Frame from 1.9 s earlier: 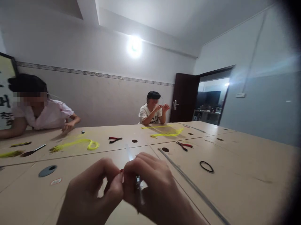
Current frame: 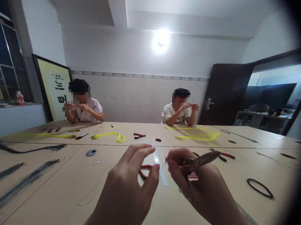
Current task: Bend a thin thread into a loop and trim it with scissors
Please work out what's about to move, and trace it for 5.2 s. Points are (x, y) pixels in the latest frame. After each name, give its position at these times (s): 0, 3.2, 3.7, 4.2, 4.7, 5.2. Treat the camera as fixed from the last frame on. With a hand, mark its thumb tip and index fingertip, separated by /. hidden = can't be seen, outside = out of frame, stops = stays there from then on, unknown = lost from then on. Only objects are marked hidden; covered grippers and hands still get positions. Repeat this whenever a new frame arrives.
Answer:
metal scissors: (194, 165) (184, 180) (182, 178) (179, 178) (177, 176) (182, 178)
thin thread: (160, 170) (162, 192) (165, 193) (167, 190) (166, 195) (167, 192)
left hand: (154, 161)/(158, 150) (171, 173)/(163, 178) (169, 167)/(164, 176) (170, 170)/(165, 177) (169, 170)/(169, 175) (168, 168)/(167, 177)
right hand: (170, 159)/(171, 166) (172, 172)/(170, 182) (171, 173)/(173, 180) (170, 170)/(170, 178) stops

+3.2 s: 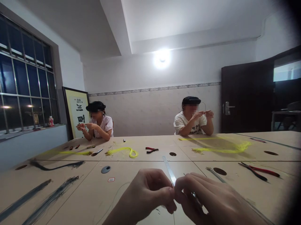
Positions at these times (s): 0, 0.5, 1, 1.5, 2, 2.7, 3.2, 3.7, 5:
metal scissors: (196, 199) (192, 196) (191, 197) (189, 194) (193, 197) (196, 199) (192, 204) (201, 219) (199, 209)
thin thread: (173, 211) (176, 213) (179, 210) (178, 216) (179, 212) (178, 211) (175, 210) (172, 218) (179, 215)
left hand: (180, 190)/(174, 196) (179, 184)/(175, 194) (180, 188)/(176, 195) (180, 188)/(181, 193) (178, 185)/(178, 195) (176, 179)/(178, 192) (172, 183)/(172, 196) (180, 192)/(175, 202) (181, 186)/(181, 188)
right hand: (182, 190)/(181, 201) (179, 189)/(183, 199) (180, 188)/(181, 196) (181, 185)/(181, 195) (180, 186)/(181, 196) (181, 181)/(181, 193) (179, 185)/(181, 197) (183, 193)/(186, 209) (181, 188)/(181, 195)

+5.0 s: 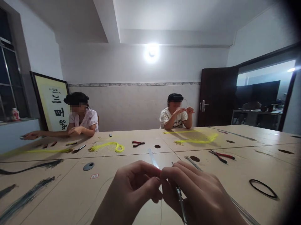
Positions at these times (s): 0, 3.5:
left hand: (164, 177)/(163, 179) (162, 184)/(155, 193)

